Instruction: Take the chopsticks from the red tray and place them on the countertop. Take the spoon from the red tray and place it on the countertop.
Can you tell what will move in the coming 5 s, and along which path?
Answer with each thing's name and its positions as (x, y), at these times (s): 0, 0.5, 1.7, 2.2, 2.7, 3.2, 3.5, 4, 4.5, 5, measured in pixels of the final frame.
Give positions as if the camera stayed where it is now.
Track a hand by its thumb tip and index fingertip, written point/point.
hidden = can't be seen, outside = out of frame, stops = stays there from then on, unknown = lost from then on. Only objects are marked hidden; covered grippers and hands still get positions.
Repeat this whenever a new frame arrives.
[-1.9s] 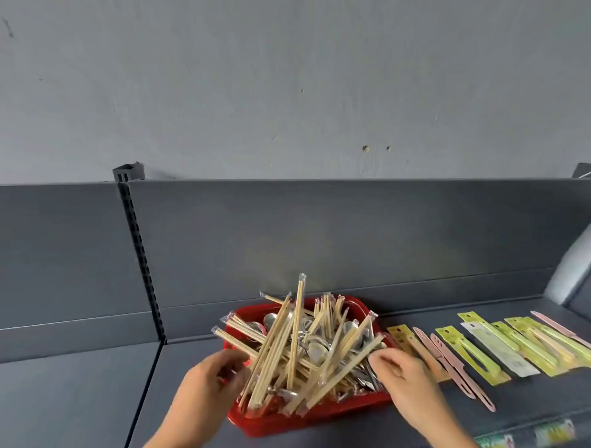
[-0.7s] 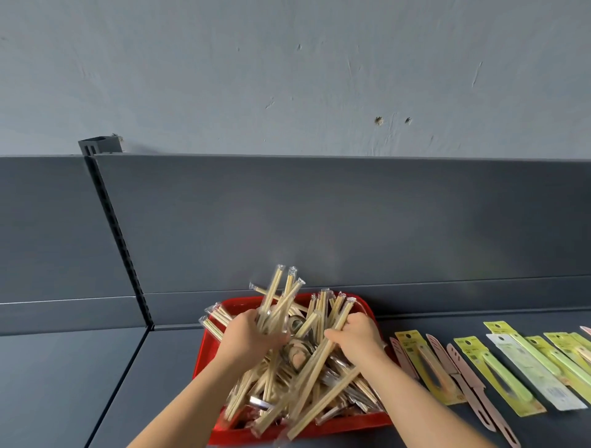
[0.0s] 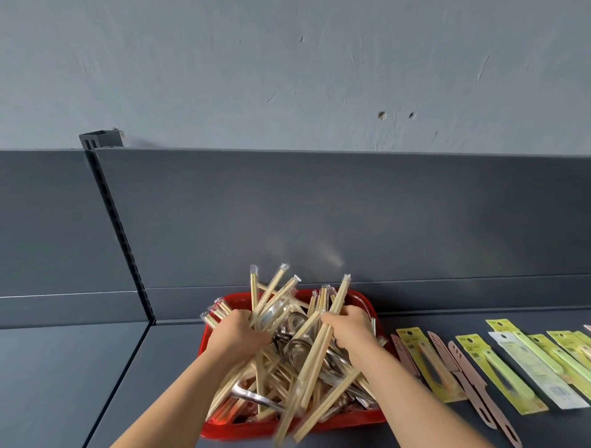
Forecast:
bunch of wrapped chopsticks: (253, 337) (254, 336) outside outside outside outside outside outside hidden hidden
bunch of wrapped chopsticks: (317, 351) (313, 334) outside outside outside outside outside outside hidden hidden
left hand: (267, 334)/(257, 334) (273, 328)/(260, 326) outside outside outside outside outside outside outside (67, 428)/(75, 425)
right hand: (320, 313)/(326, 315) (313, 291)/(314, 300) (14, 274)/(43, 289) outside outside outside outside outside outside outside

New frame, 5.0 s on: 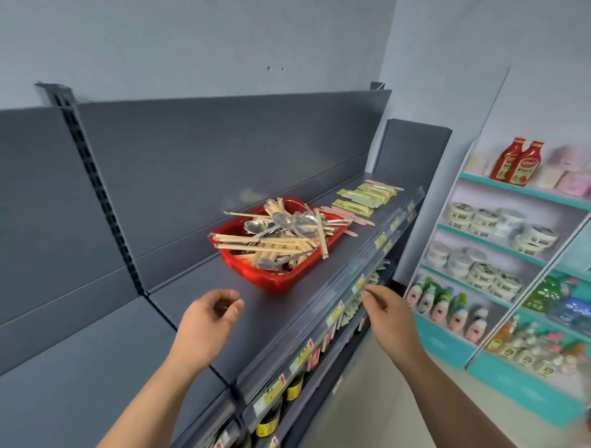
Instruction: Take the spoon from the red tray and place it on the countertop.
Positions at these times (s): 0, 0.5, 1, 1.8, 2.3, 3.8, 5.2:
few metal spoons: hidden (285, 210) (290, 211) (279, 212) (281, 215) (277, 217) (270, 197)
bunch of metal spoons: (300, 223) (300, 223) (300, 223) (304, 234) (302, 232) (300, 229) (292, 207)
left hand: (240, 301)/(241, 298) (283, 223)/(277, 219) (296, 222)/(275, 216) (287, 235)/(279, 229) (277, 223)/(271, 236) (276, 231)/(273, 239) (259, 204)/(253, 210)
right hand: (364, 293)/(361, 285) (334, 221)/(332, 223) (312, 225)/(308, 218) (299, 227)/(294, 223) (300, 234)/(297, 226) (305, 235)/(301, 225) (292, 205)/(294, 207)

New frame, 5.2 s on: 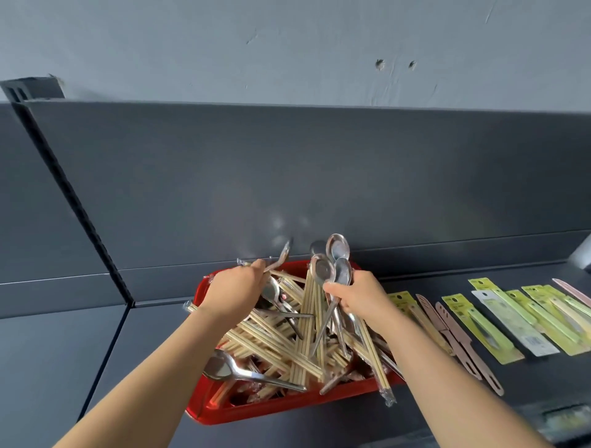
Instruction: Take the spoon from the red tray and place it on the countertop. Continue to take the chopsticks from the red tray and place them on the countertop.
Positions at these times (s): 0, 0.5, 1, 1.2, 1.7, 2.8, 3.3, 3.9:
few metal spoons: (270, 268) (130, 239) outside outside outside outside hidden hidden
bunch of metal spoons: (332, 286) (258, 248) (25, 346) outside (19, 370) (38, 346) stops
bunch of wrapped chopsticks: hidden hidden hidden hidden hidden (250, 327) (250, 327) (265, 322)
left hand: (268, 266)/(259, 269) (138, 237)/(158, 245) outside outside outside (37, 323)/(52, 319) (218, 326)/(232, 315) (259, 297)/(247, 297)
right hand: (325, 287)/(330, 290) (243, 245)/(251, 258) outside outside outside (158, 340)/(184, 330) (306, 328)/(320, 322) (311, 311)/(321, 319)

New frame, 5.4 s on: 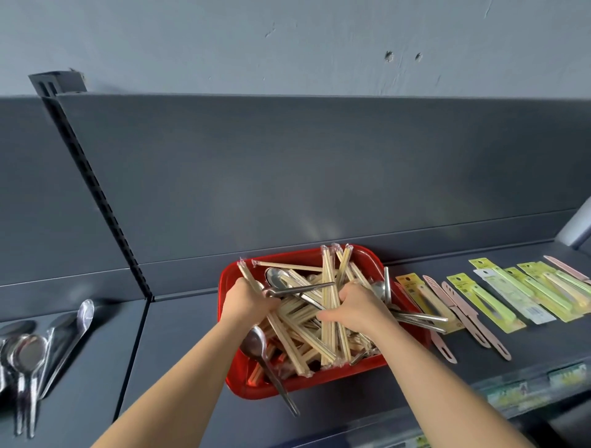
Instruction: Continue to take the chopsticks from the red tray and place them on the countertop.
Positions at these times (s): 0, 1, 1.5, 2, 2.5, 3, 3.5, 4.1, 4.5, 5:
bunch of wrapped chopsticks: (272, 317) (268, 285) (268, 289) (254, 278) (230, 281) (197, 250) outside outside outside outside
bunch of wrapped chopsticks: (334, 303) (369, 291) (344, 281) (332, 290) (316, 293) (316, 243) (143, 251) outside outside outside
left hand: (277, 300)/(263, 300) (291, 263)/(277, 269) (283, 270)/(278, 265) (259, 253)/(256, 251) (231, 256)/(228, 256) (188, 224)/(184, 229) outside outside outside outside
right hand: (319, 314)/(340, 309) (355, 295)/(357, 292) (333, 288)/(340, 268) (313, 296)/(328, 286) (305, 304)/(317, 298) (304, 244)/(311, 249) (144, 236)/(159, 250) outside outside outside

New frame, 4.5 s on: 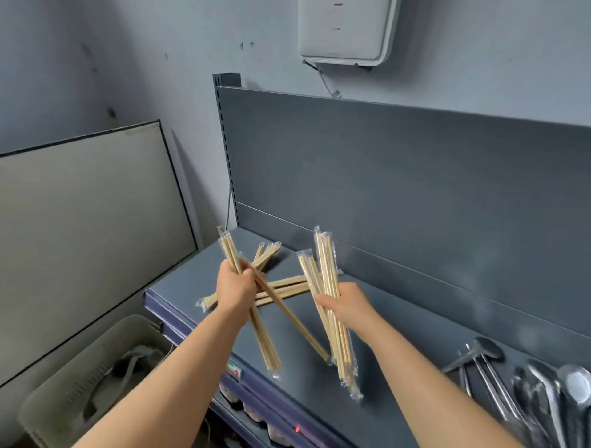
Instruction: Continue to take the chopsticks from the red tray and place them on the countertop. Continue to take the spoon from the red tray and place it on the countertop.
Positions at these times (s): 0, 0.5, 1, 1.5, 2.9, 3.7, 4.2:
bunch of wrapped chopsticks: (251, 300) (261, 286) (264, 294) (263, 282) stops
bunch of wrapped chopsticks: (332, 309) (309, 296) (309, 287) (306, 292) stops
left hand: (245, 275)/(247, 267) (268, 253)/(256, 256) (271, 263)/(266, 245) (378, 336)/(383, 327) outside outside outside
right hand: (317, 296)/(319, 301) (290, 275)/(298, 283) (317, 292)/(325, 293) outside outside outside unknown

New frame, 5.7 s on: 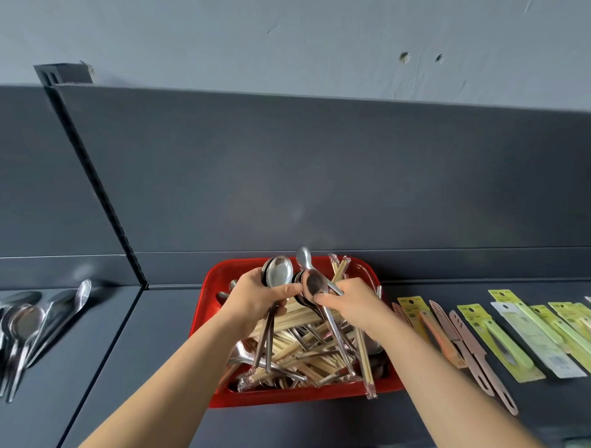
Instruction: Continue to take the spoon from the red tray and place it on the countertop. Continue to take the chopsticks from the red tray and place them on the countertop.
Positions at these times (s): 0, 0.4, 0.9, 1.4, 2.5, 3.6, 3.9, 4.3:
bunch of metal spoons: (272, 300) (231, 285) (11, 322) outside outside hidden hidden hidden
bunch of metal spoons: (323, 300) (283, 285) (135, 303) (90, 337) (89, 318) stops
bunch of wrapped chopsticks: (294, 319) (294, 319) (294, 319) (294, 319) (294, 319) (289, 287) (274, 270) (280, 267)
few wrapped chopsticks: (356, 328) (356, 328) (356, 328) (356, 328) (356, 328) (353, 307) (335, 305) (334, 286)
left hand: (302, 288)/(290, 282) (245, 252)/(237, 260) (52, 282)/(37, 293) (7, 310)/outside (171, 292)/(177, 285) (272, 302)/(274, 293) (267, 286)/(255, 289) (278, 284)/(259, 290)
right hand: (312, 296)/(329, 303) (276, 272)/(293, 283) (120, 288)/(127, 302) (78, 320)/(78, 331) (250, 299)/(258, 292) (346, 301)/(354, 310) (326, 286)/(344, 294) (326, 271)/(328, 270)

